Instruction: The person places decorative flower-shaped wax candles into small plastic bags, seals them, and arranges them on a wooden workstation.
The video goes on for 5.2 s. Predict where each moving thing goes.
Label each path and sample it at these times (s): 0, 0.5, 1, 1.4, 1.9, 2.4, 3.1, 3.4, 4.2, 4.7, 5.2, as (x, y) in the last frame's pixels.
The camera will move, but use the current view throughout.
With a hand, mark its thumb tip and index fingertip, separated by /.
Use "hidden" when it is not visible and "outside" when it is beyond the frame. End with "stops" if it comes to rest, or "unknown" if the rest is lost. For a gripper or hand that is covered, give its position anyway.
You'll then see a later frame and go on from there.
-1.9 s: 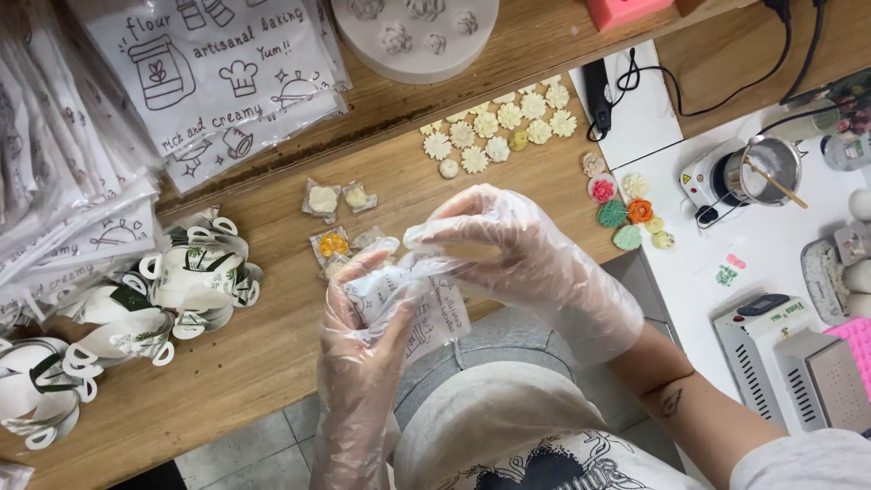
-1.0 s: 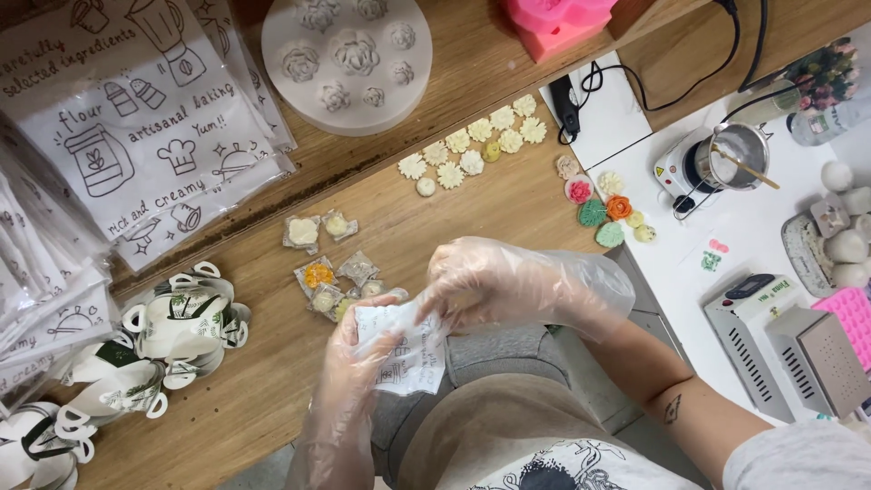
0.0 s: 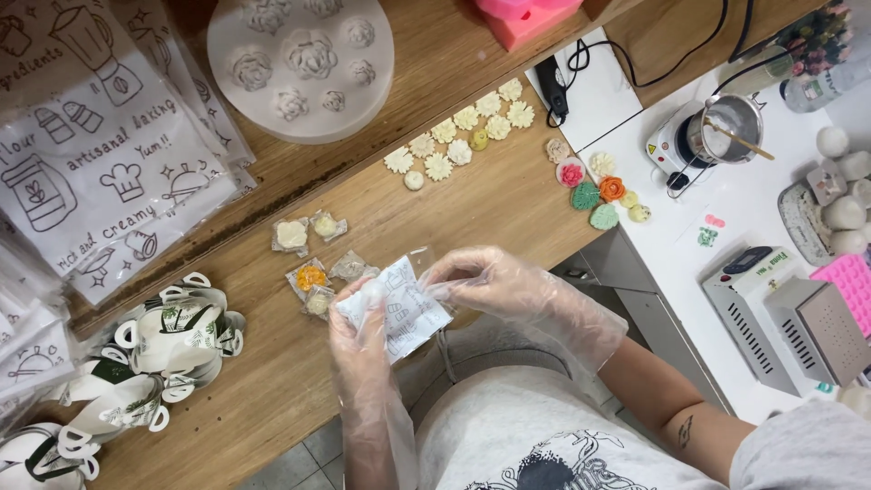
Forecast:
small printed plastic bag: (399, 308) (403, 305) (387, 304) (390, 311) (397, 316) (406, 308) (322, 324) (357, 325) (399, 306) (395, 318) (389, 309)
white flower-shaped candle: hidden hidden hidden hidden hidden hidden (419, 243) (410, 244) (395, 301) (382, 299) (368, 297)
left hand: (379, 297)/(366, 280) (371, 301)/(368, 276) (346, 302)/(351, 277) (351, 303)/(354, 277) (362, 305)/(368, 279) (353, 289)/(377, 267) (268, 325)/(287, 306) (306, 330)/(322, 310) (354, 288)/(373, 257) (353, 284)/(372, 262) (342, 281)/(360, 255)
right hand: (439, 298)/(427, 290) (431, 282)/(422, 268) (431, 290)/(420, 269) (436, 300)/(425, 276) (454, 306)/(426, 304) (432, 294)/(412, 270) (439, 251)/(437, 239) (427, 256)/(427, 245) (397, 335)/(372, 284) (395, 310)/(366, 292) (396, 300)/(376, 294)

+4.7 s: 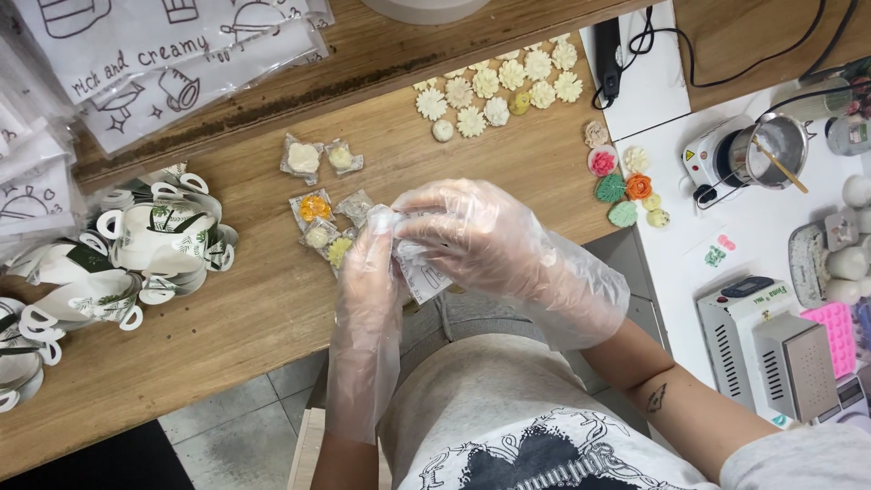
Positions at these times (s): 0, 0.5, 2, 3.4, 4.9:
small printed plastic bag: (421, 265) (417, 255) (409, 260) (478, 261) (471, 265)
white flower-shaped candle: (417, 241) (407, 234) (438, 201) (587, 151) (614, 146)
left hand: (382, 223)/(403, 207) (370, 219)/(391, 197) (368, 243)/(382, 227) (451, 233)/(464, 227) (451, 233)/(460, 231)
right hand: (425, 256)/(404, 228) (431, 245)/(417, 231) (441, 201)/(438, 184) (608, 147)/(607, 146) (691, 244)/(672, 237)

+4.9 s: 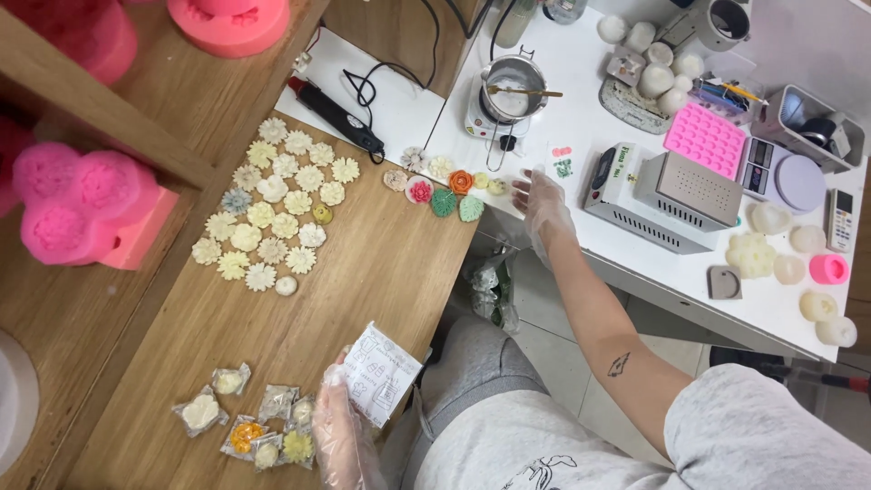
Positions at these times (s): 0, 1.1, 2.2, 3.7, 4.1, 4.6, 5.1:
small printed plastic bag: (376, 373) (369, 373) (295, 397) (281, 437) (280, 451) (268, 466) outside
left hand: (334, 373)/(347, 353) (331, 360)/(344, 349) (245, 435)/(253, 413) (241, 452)/(256, 440) (232, 436)/(244, 439) outside/(223, 484) outside
right hand: (535, 166)/(522, 170) (511, 151)/(496, 154) (261, 335)/(292, 370) (227, 412)/(257, 422) (212, 426)/(230, 446) (218, 394)/(235, 429) (170, 466)/(208, 489)

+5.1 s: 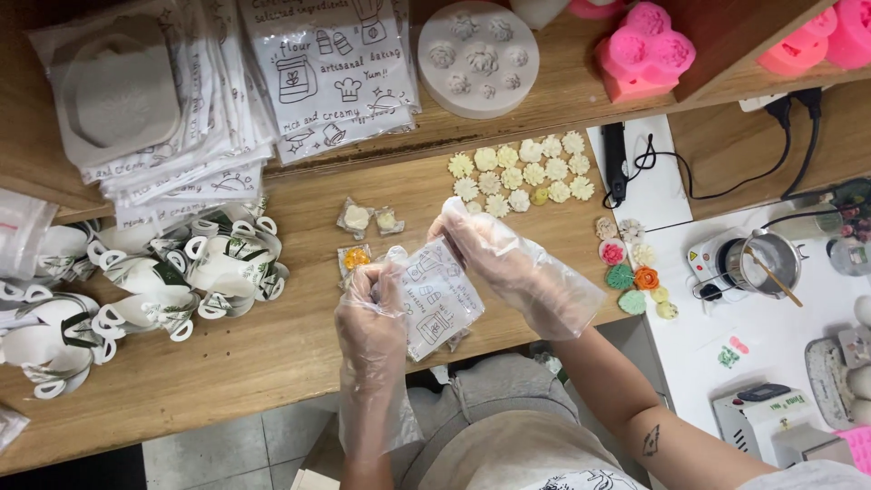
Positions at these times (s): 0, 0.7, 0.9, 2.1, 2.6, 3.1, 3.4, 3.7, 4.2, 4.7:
small printed plastic bag: (434, 297) (415, 313) (395, 320) (320, 72) (327, 103) (334, 133) stops
small printed plastic bag: hidden hidden hidden hidden hidden hidden hidden (393, 303) (448, 286) (443, 283)
pale yellow flower-shaped candle: hidden hidden hidden hidden hidden hidden hidden (396, 305) (449, 290) (431, 283)
left hand: (395, 268)/(396, 278) (375, 280)/(379, 283) (355, 277)/(371, 273) (473, 133)/(353, 45) (432, 180)/(383, 151) (386, 346)/(348, 337) (391, 351)/(381, 358) (363, 325)/(373, 304) (418, 288)/(421, 267) (412, 279)/(412, 258)
right hand: (450, 211)/(431, 248) (415, 268)/(419, 272) (425, 271)/(407, 248) outside unknown

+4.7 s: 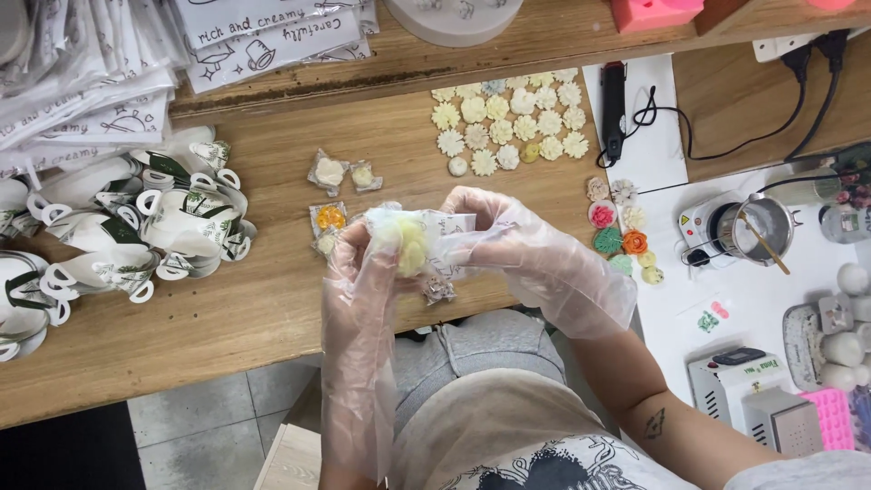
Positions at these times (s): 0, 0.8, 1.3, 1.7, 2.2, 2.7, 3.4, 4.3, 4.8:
small printed plastic bag: (419, 242) (463, 262) (450, 283) (433, 256) (439, 265) (443, 271) (441, 265) (417, 191) (444, 199)
pale yellow flower-shaped candle: (406, 242) (420, 268) (432, 288) (409, 278) (412, 288) (412, 288) (413, 277) (387, 205) (428, 216)
left hand: (387, 239)/(389, 217) (413, 294)/(429, 263) (379, 254)/(450, 221) (441, 284)/(433, 230) (454, 308)/(441, 223) (454, 322)/(443, 226) (454, 325)/(401, 182) (360, 204)/(384, 172) (390, 207)/(406, 181)
right hand: (453, 234)/(447, 223) (508, 288)/(475, 229) (497, 302)/(494, 286) (532, 230)/(538, 204) (490, 216)/(494, 195) (481, 246)/(492, 203) (484, 275)/(472, 250) (458, 238)/(454, 209) (449, 248)/(441, 195)

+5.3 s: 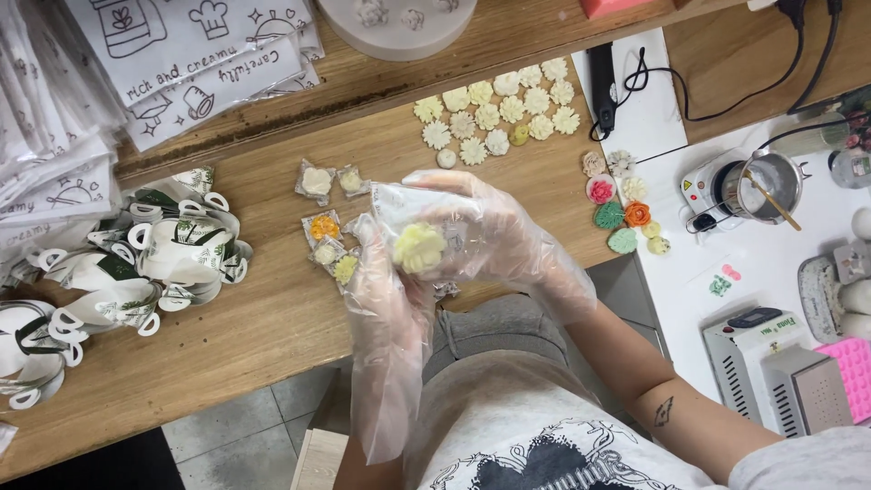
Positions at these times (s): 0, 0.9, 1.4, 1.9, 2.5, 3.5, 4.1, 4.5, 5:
small printed plastic bag: (425, 227) (341, 231) (359, 258) (383, 260) (418, 264) (438, 263) (434, 243) (429, 257) (433, 261)
pale yellow flower-shaped candle: (418, 246) (490, 232) (513, 267) (547, 226) (638, 258) (596, 211) (588, 213) stops
left hand: (364, 228)/(398, 213) (290, 253)/(319, 225) (306, 268)/(330, 236) (344, 267)/(360, 246) (387, 254)/(404, 245) (395, 250)/(416, 241) (427, 244)/(401, 218) (408, 251)/(403, 237) (387, 240)/(402, 235)
right hand: (429, 278)/(415, 214) (467, 272)/(484, 202) (493, 318)/(509, 233) (532, 249)/(546, 211) (621, 263)/(650, 246) (581, 222)/(603, 201) (469, 235)/(463, 204) (453, 254)/(445, 231) (439, 209)/(440, 210)

